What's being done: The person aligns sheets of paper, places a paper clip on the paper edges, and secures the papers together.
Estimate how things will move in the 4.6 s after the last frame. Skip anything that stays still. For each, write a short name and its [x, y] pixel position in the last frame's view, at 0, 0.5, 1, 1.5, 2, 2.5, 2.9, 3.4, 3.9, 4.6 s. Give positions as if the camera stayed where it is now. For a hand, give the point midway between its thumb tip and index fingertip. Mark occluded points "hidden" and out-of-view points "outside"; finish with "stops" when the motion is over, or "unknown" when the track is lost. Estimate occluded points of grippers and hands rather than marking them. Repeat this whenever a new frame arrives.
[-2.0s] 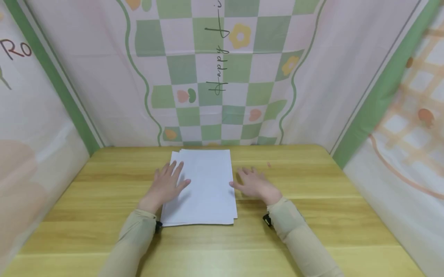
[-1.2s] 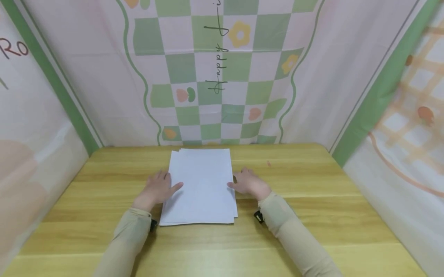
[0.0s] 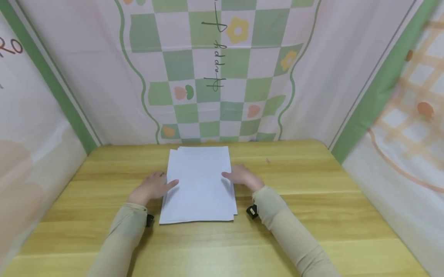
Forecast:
left hand: [181, 177] [182, 177] [184, 176] [185, 175] [187, 177] [187, 176] [188, 176] [189, 173] [190, 172] [192, 170]
right hand: [236, 176] [237, 175] [238, 173] [237, 173] [237, 171] [236, 169] [236, 169] [237, 167] stops

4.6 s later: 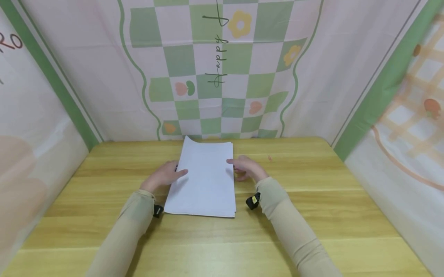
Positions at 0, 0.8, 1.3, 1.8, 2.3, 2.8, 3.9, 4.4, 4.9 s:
stack of white paper sheets: [204, 178] [203, 178] [204, 178] [203, 177] [204, 177] [204, 176] [202, 170] [200, 164] [200, 160]
left hand: [193, 167] [190, 169] [190, 168] [189, 168] [187, 170] [187, 171] [182, 166] [180, 159] [180, 155]
right hand: [239, 163] [240, 161] [238, 161] [237, 162] [237, 167] [235, 167] [236, 164] [235, 157] [235, 152]

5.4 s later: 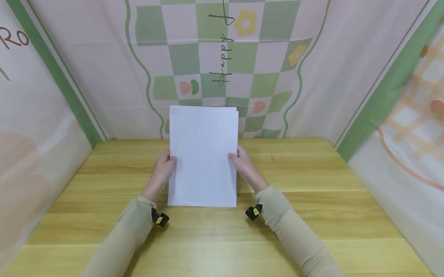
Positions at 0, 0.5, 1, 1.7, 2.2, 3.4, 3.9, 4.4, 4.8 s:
stack of white paper sheets: [203, 156] [204, 152] [204, 151] stops

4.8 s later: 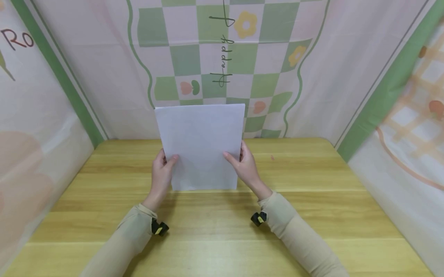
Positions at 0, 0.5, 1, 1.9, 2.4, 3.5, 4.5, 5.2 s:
left hand: [185, 152] [186, 154] [187, 159] [190, 165] [193, 167] [192, 165] [191, 163] [189, 158]
right hand: [237, 145] [236, 150] [235, 156] [235, 163] [237, 162] [238, 161] [238, 156] [238, 152]

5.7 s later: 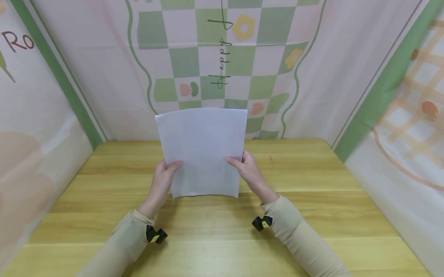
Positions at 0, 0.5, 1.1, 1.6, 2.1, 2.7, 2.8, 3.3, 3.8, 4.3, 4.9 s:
left hand: [189, 157] [188, 154] [187, 153] [186, 148] [186, 147] [185, 143] [185, 143] [185, 140] [183, 137] [183, 134] [182, 131]
right hand: [236, 152] [237, 147] [236, 145] [237, 141] [238, 139] [239, 135] [239, 135] [240, 133] [242, 130] [245, 127] [247, 125]

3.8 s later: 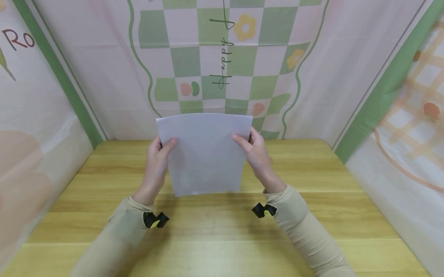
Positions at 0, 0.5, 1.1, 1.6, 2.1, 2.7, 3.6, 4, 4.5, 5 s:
stack of white paper sheets: [206, 155] [206, 155] [207, 156] [207, 156] [208, 158] [208, 164] [208, 160] stops
left hand: [184, 137] [184, 134] [183, 131] [182, 127] [183, 126] [186, 138] [186, 143] [190, 151] [192, 158] [191, 157]
right hand: [243, 131] [246, 128] [248, 125] [249, 123] [251, 124] [246, 136] [246, 141] [243, 150] [242, 154] [243, 157]

